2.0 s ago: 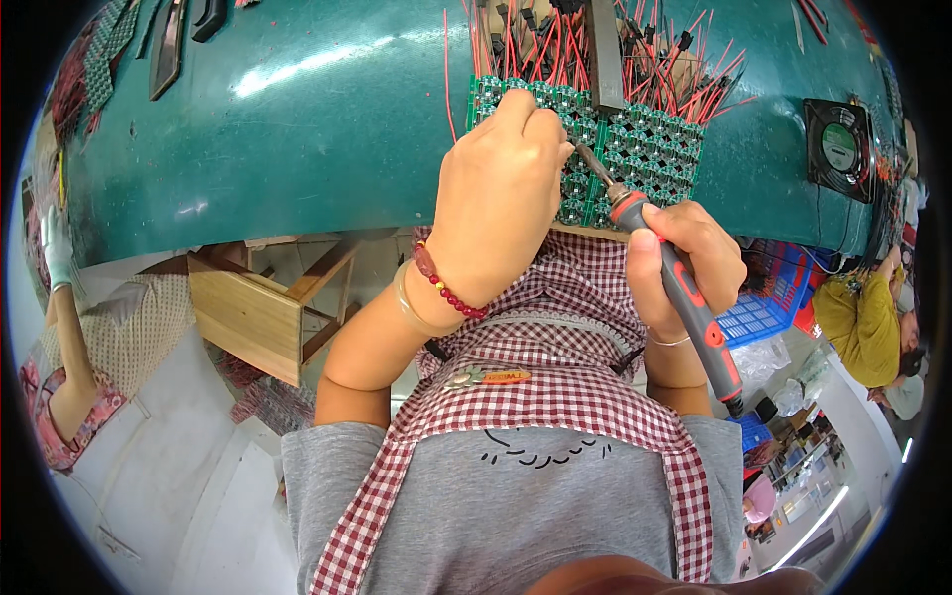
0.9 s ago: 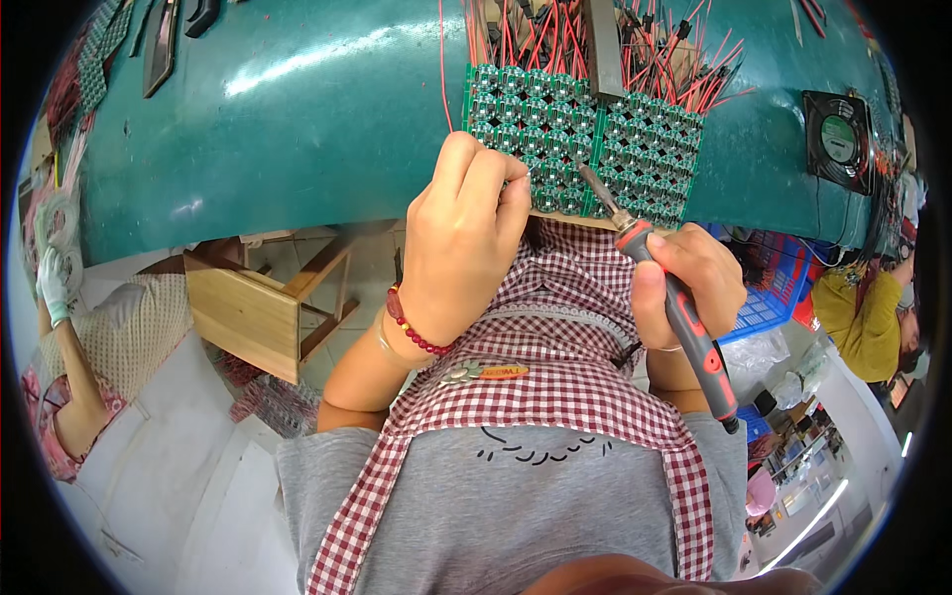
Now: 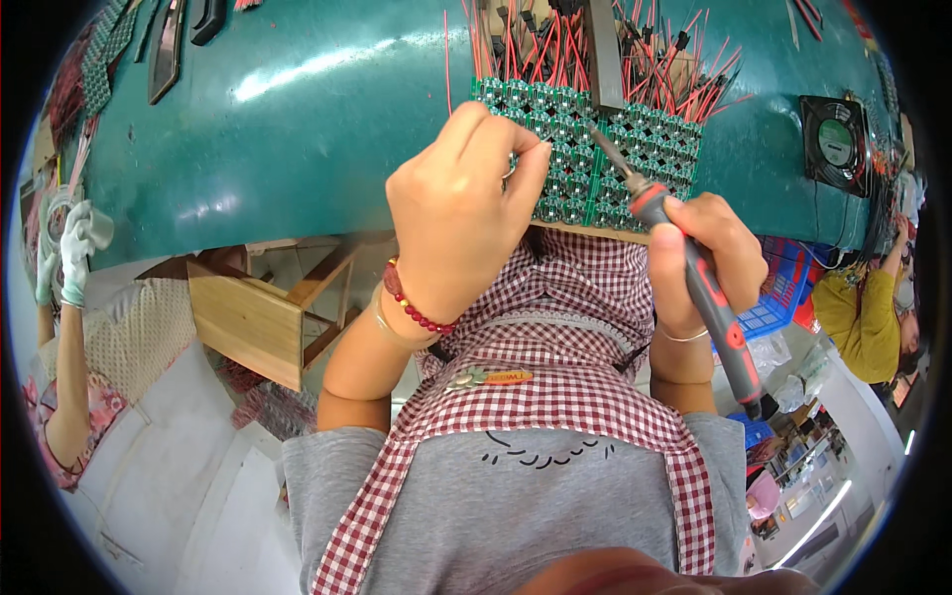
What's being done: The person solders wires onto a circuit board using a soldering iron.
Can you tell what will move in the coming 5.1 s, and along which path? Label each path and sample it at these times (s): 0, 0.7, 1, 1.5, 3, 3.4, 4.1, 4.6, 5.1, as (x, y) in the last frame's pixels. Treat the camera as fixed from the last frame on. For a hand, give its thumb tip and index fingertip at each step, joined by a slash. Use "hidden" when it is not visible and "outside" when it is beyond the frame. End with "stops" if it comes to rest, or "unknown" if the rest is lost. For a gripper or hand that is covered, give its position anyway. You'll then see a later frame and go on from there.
gray and red soldering iron: (686, 253) (666, 252) (672, 249) (664, 256) (646, 267) (641, 266) (656, 259) (664, 252) (668, 293)
thin silver solder wire: (553, 141) (555, 137) (558, 135) (563, 138) (569, 140) (569, 133) (561, 136) (563, 132) (561, 166)
left hand: (531, 146)/(515, 153) (530, 151)/(516, 160) (532, 146)/(517, 158) (535, 148)/(522, 159) (544, 149)/(531, 152) (542, 143)/(533, 143) (538, 145)/(537, 140) (538, 141)/(537, 136) (534, 173)/(514, 181)
right hand: (664, 223)/(680, 208) (635, 218)/(649, 199) (642, 219)/(659, 202) (636, 219)/(651, 203) (620, 230)/(629, 213) (614, 237)/(633, 213) (623, 227)/(641, 206) (629, 217)/(646, 198) (642, 260)/(664, 243)

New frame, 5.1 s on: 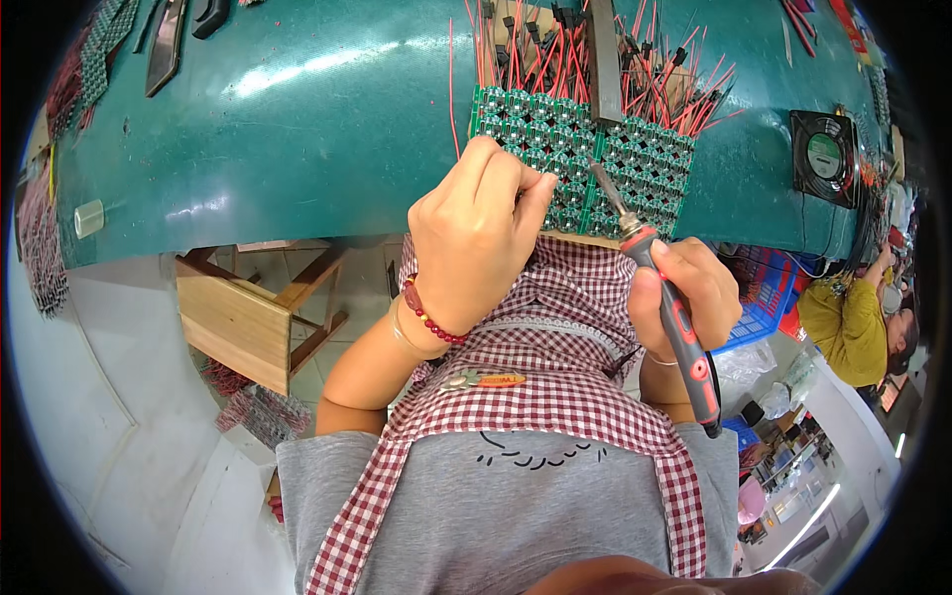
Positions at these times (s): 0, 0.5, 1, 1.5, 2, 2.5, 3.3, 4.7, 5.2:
gray and red soldering iron: (665, 292) (640, 281) (662, 303) (642, 298) (614, 305) (641, 330) (615, 320) (641, 334) (620, 323)
thin silver solder wire: (564, 171) (569, 175) (565, 177) (557, 193) (563, 187) (557, 215) (561, 205) (553, 228) (551, 215)
left hand: (537, 177)/(519, 184) (545, 182)/(528, 189) (542, 183)/(532, 181) (536, 214)/(536, 206) (543, 200)/(541, 196) (533, 225)/(533, 219) (541, 217)/(542, 211) (530, 237)/(529, 235) (530, 222)/(525, 221)
right hand: (640, 261)/(661, 244) (614, 253)/(630, 233) (625, 275)/(652, 257) (617, 276)/(635, 258) (591, 277)/(607, 255) (622, 306)/(635, 288) (592, 296)/(603, 274) (619, 314)/(636, 298) (594, 297)/(605, 282)

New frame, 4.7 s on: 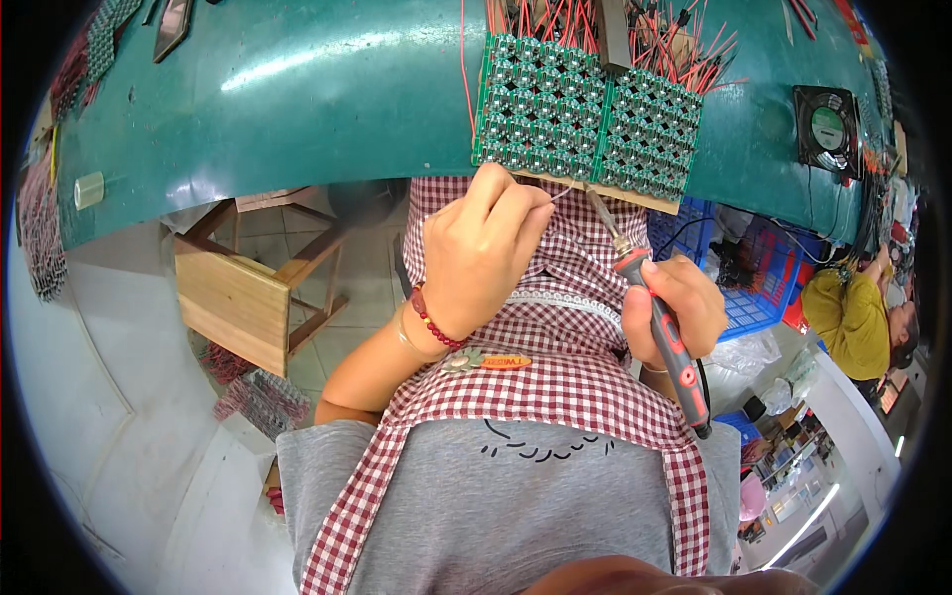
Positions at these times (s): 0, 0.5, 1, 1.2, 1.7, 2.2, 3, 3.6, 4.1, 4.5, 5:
gray and red soldering iron: (656, 302) (632, 292) (660, 305) (647, 294) (622, 289) (657, 299) (649, 291) (646, 292) (651, 293) (667, 271) (656, 270)
thin silver solder wire: (561, 193) (558, 180) (551, 182) (555, 177) (556, 173) (562, 183) (569, 180) (567, 185) (570, 180) (563, 163) (574, 161)
left hand: (537, 203)/(536, 199) (537, 188)/(532, 186) (532, 186)/(527, 183) (532, 186)/(530, 184) (535, 182)/(532, 182) (542, 194)/(533, 198) (552, 189)/(547, 190) (548, 191)/(545, 192) (548, 186)/(549, 179) (539, 166)/(533, 166) (553, 165)/(550, 166)
right hand: (632, 281)/(650, 263) (605, 266)/(617, 248) (635, 285)/(653, 270) (622, 276)/(639, 255) (596, 264)/(609, 241) (633, 277)/(650, 258) (624, 266)/(641, 248) (621, 269)/(637, 250) (626, 271)/(643, 254) (641, 247)/(659, 227) (627, 246)/(644, 223)

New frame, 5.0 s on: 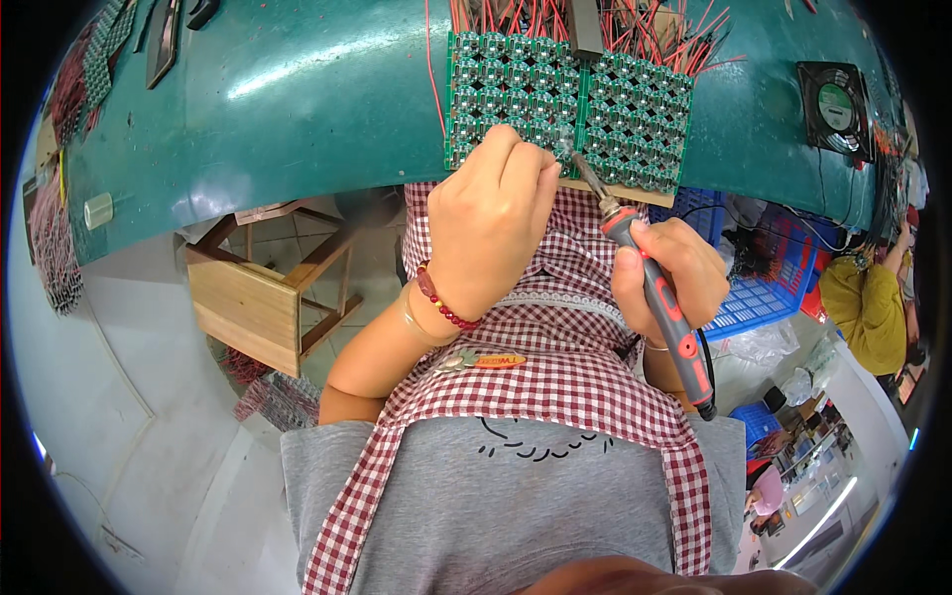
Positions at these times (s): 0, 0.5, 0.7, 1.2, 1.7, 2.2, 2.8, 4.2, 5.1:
gray and red soldering iron: (653, 272) (650, 275) (648, 274) (667, 259) (657, 254) (656, 256) (670, 234) (702, 241) (703, 236)
thin silver solder wire: (564, 159) (567, 155) (572, 153) (563, 140) (570, 133) (574, 133) (546, 98) (535, 104) (521, 120)
left hand: (543, 165)/(538, 167) (546, 159)/(542, 164) (550, 158)/(546, 161) (541, 143)/(529, 143) (552, 140)/(541, 139) (556, 133)/(552, 130) (538, 111)/(546, 84) (532, 114)/(533, 86) (490, 130)/(476, 146)
right hand: (622, 246)/(638, 224) (620, 247)/(637, 226) (620, 246)/(636, 225) (640, 232)/(657, 209) (629, 225)/(645, 202) (627, 227)/(644, 204) (639, 202)/(654, 179) (666, 219)/(692, 196) (671, 211)/(681, 169)

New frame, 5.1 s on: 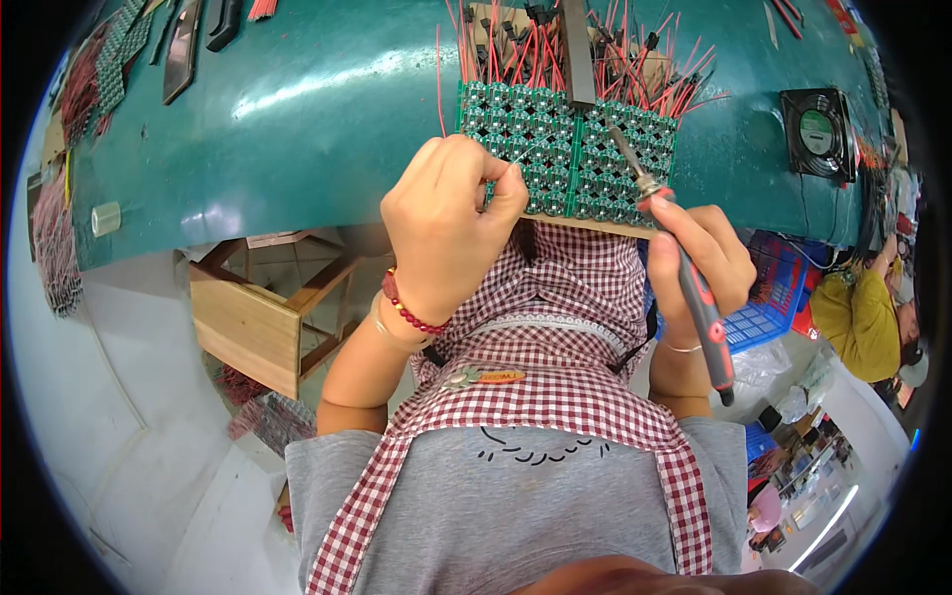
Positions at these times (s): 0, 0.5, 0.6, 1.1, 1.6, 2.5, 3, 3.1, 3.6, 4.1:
gray and red soldering iron: (683, 254) (661, 232) (659, 231) (662, 233) (672, 243) (656, 235) (672, 239) (672, 238) (661, 238) (656, 243)
thin silver solder wire: (524, 155) (528, 154) (528, 154) (532, 149) (527, 148) (533, 147) (544, 148) (546, 146) (553, 144) (558, 136)
left hand: (496, 163)/(484, 178) (503, 167)/(492, 178) (503, 167)/(492, 179) (511, 165)/(498, 177) (503, 161)/(492, 174) (508, 161)/(498, 177) (520, 160)/(511, 176) (521, 160)/(512, 174) (528, 158)/(518, 170) (530, 152)/(522, 166)
right hand: (655, 234)/(661, 196) (629, 205)/(642, 187) (627, 206)/(640, 188) (628, 206)/(645, 190) (641, 217)/(655, 198) (628, 211)/(642, 193) (647, 213)/(656, 195) (646, 213)/(654, 195) (632, 213)/(640, 192) (628, 220)/(636, 194)

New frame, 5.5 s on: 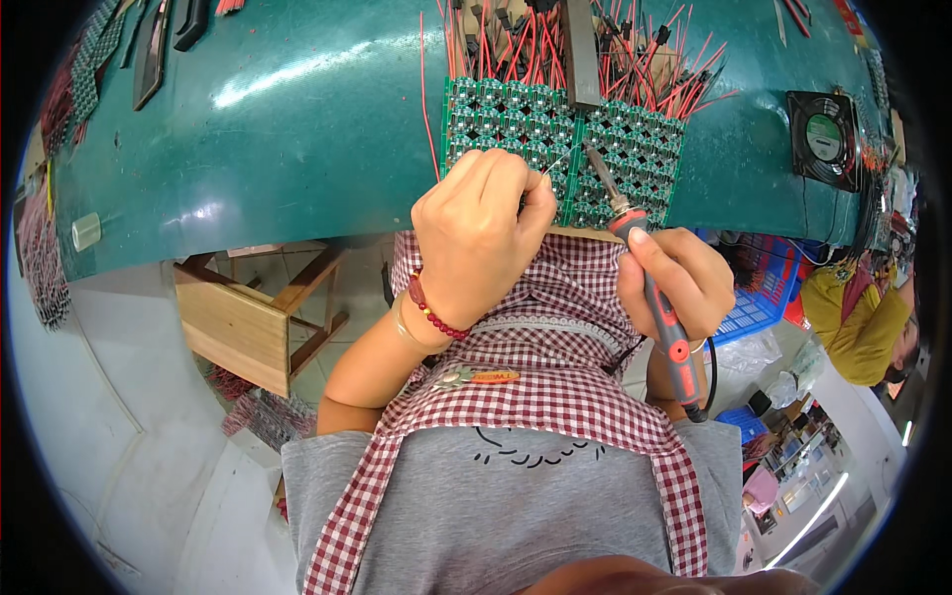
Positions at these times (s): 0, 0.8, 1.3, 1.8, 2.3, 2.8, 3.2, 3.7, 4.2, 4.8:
gray and red soldering iron: (652, 278) (661, 302) (635, 298) (650, 325) (623, 322) (641, 337) (628, 334) (658, 348) (636, 328) (653, 334)
thin silver solder wire: (555, 165) (560, 188) (561, 182) (556, 211) (562, 203) (556, 227) (559, 227) (557, 232) (558, 223) (568, 226)
left hand: (530, 179)/(519, 195) (530, 205)/(523, 225) (539, 196)/(533, 210) (530, 233)/(534, 231) (540, 225)/(537, 227) (538, 246)/(529, 248) (539, 246)/(533, 245) (539, 248)/(533, 248) (536, 238)/(532, 241) (545, 243)/(542, 242)
right hand: (623, 249)/(631, 229) (638, 280)/(650, 262) (616, 275)/(621, 257) (628, 304)/(637, 286) (610, 299)/(610, 284) (620, 317)/(627, 302) (609, 311)/(613, 298) (636, 332)/(647, 319) (613, 307)/(620, 294) (630, 313)/(640, 296)

